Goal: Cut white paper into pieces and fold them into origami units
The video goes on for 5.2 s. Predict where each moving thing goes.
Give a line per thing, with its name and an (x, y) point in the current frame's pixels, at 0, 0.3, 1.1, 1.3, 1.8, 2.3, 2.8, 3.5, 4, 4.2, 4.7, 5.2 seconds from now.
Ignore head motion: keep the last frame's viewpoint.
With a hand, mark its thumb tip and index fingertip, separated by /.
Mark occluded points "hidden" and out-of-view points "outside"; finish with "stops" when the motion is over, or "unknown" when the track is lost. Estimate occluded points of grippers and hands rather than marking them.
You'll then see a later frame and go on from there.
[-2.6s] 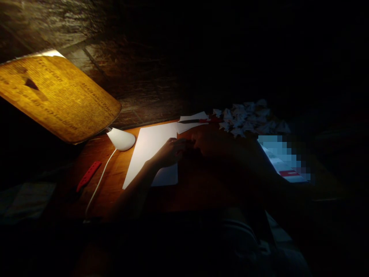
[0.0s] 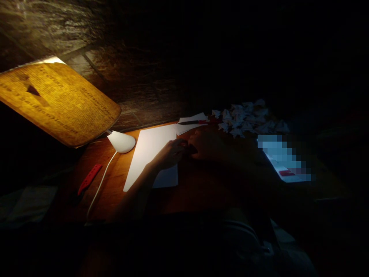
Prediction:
small folded white paper star: (190, 145) (190, 146) (191, 148) (192, 148) (194, 151) stops
right hand: (190, 154)/(191, 147) (192, 147)/(192, 145) (196, 145)/(191, 145) (197, 143)/(192, 145) (200, 148)/(196, 147) (202, 148)/(198, 148) (198, 143)/(197, 145) stops

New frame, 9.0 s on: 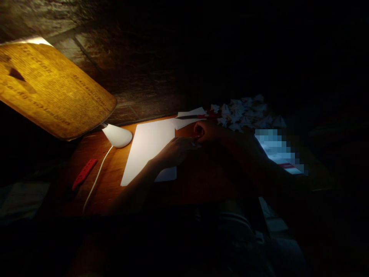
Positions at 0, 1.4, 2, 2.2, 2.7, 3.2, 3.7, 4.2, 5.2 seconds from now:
small folded white paper star: (195, 143) (195, 144) (196, 144) (195, 144) (196, 144) (196, 144) (195, 144) (193, 145) (183, 134)
left hand: (183, 151)/(198, 148) (183, 151)/(199, 146) (183, 152)/(199, 146) (184, 151)/(198, 146) (183, 151)/(199, 147) (183, 151)/(199, 147) (183, 152)/(198, 147) (183, 150)/(196, 148) (183, 137)/(176, 143)
right hand: (197, 144)/(195, 133) (197, 140)/(195, 133) (198, 139)/(196, 133) (198, 139)/(195, 133) (197, 142)/(195, 133) (198, 142)/(195, 134) (196, 140)/(195, 133) (197, 134)/(191, 135) (183, 141)/(187, 135)

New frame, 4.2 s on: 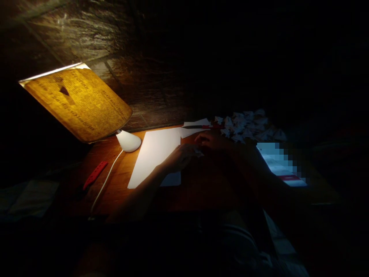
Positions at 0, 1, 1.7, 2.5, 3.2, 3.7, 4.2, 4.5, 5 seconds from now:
small folded white paper star: (198, 153) (189, 143) (188, 144) (188, 144) (188, 145) (188, 146) (188, 146) (189, 146) (188, 150)
left hand: (188, 157)/(200, 157) (189, 145)/(182, 150) (189, 146)/(183, 148) (189, 147)/(183, 149) (189, 147)/(180, 149) (191, 149)/(183, 150) (189, 148)/(181, 149) (190, 150)/(184, 150) (189, 151)/(179, 151)
right hand: (201, 143)/(196, 144) (188, 149)/(193, 144) (188, 148)/(192, 146) (188, 146)/(194, 146) (187, 149)/(190, 148) (188, 148)/(195, 148) (188, 147)/(195, 147) (189, 150)/(194, 149) (188, 151)/(192, 152)

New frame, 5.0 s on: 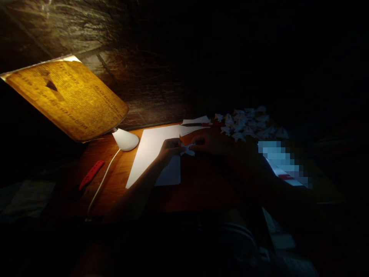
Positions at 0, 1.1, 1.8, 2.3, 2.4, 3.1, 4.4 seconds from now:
small folded white paper star: (187, 148) (185, 138) (185, 139) (184, 142) (184, 142) (185, 141) (185, 138)
left hand: (188, 149)/(178, 149) (187, 140)/(184, 145) stops
right hand: (188, 150)/(192, 150) (187, 142)/(191, 144) (189, 144)/(187, 138) (190, 147)/(188, 146) (190, 147)/(187, 147) (190, 146)/(189, 147) (187, 143)/(187, 142)

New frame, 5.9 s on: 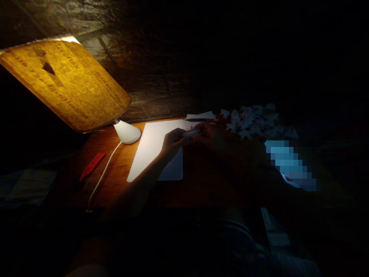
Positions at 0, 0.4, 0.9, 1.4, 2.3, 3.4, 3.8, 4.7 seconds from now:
right hand: (192, 137)/(195, 129) (192, 138)/(189, 136) (191, 136)/(189, 134) (192, 139)/(191, 138) (194, 136)/(191, 134) (191, 136)/(188, 137) stops

